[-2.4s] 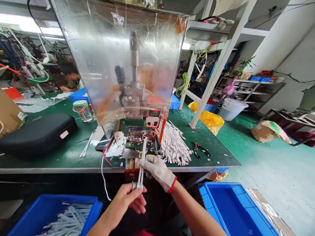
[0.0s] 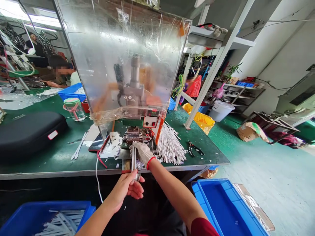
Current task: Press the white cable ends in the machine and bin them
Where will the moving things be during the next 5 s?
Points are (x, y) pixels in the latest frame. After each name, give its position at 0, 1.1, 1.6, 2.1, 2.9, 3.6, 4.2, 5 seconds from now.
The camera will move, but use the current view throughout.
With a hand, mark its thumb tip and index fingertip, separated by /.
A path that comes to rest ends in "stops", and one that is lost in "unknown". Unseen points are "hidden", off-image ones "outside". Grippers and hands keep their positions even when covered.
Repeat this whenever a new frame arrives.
pair of white cables: (134, 159) hidden (78, 145) stops
pair of white cables: hidden hidden hidden (178, 131) (153, 151) (131, 158) (130, 157) (131, 160)
right hand: (132, 142)/(131, 147) (168, 160)/(167, 159) (168, 132)/(171, 132) (177, 131)/(178, 133) (150, 168)/(149, 176) (128, 157)/(133, 161) (128, 156)/(131, 159) (128, 142)/(128, 146)

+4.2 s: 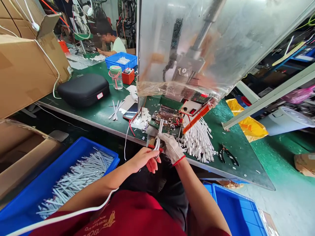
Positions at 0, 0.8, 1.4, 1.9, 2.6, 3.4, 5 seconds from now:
pair of white cables: (159, 136) (159, 138) (158, 139) (162, 147) (113, 107) hidden hidden
pair of white cables: hidden hidden hidden hidden hidden (215, 127) (179, 154)
left hand: (161, 149)/(160, 162) (162, 145)/(163, 161) (161, 145)/(162, 161) (158, 159)/(156, 172) (113, 116)/(110, 124) (134, 138)/(129, 144) (175, 174)/(169, 176)
right hand: (157, 134)/(159, 137) (159, 121)/(158, 125) unknown

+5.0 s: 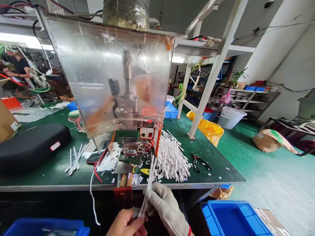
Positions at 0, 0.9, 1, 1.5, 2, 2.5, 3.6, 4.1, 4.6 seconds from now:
pair of white cables: (149, 186) (125, 173) (125, 173) (124, 174) (125, 175) (124, 175) hidden hidden hidden
left hand: (146, 216)/(146, 224) (124, 193)/(128, 211) (124, 191)/(127, 213) (124, 191)/(129, 209) (124, 184)/(132, 205) (123, 185)/(131, 205) unknown
right hand: (147, 190)/(146, 199) (123, 168)/(127, 173) (123, 167)/(127, 172) (122, 167)/(127, 174) (125, 156)/(126, 160) (124, 158)/(126, 161) (179, 158)/(182, 162) (175, 150)/(178, 150) (180, 149)/(182, 151)

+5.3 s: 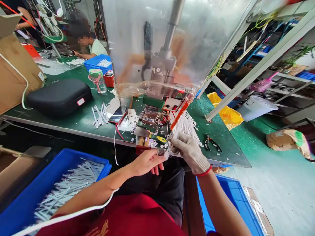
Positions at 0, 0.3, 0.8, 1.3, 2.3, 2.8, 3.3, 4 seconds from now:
pair of white cables: (173, 136) (164, 140) (148, 138) (145, 135) (145, 138) (145, 138) (148, 148) (135, 158)
left hand: (164, 157)/(164, 161) (159, 158)/(161, 163) (150, 155)/(152, 161) (147, 148)/(148, 160) (146, 145)/(151, 159) (147, 145)/(151, 158) (140, 163)/(136, 178) (123, 180)/(125, 190)
right hand: (172, 137)/(173, 143) (161, 138)/(162, 144) (148, 134)/(147, 140) (144, 131)/(144, 136) (145, 122)/(145, 126) (145, 122)/(145, 125) (161, 126)/(161, 127) (171, 149)/(170, 154)

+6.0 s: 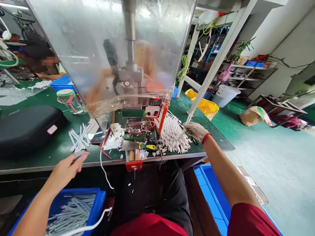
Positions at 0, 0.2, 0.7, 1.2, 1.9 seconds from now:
pair of white cables: (188, 121) (178, 124) (152, 145) (141, 149) (133, 149)
left hand: (86, 157)/(86, 158) (120, 170)/(125, 171) (150, 167)/(150, 171) (144, 169)/(147, 175) (137, 165)/(142, 174)
right hand: (182, 125)/(184, 126) (172, 130)/(175, 132) (147, 150)/(148, 152) (139, 150)/(141, 156) (132, 147)/(133, 150)

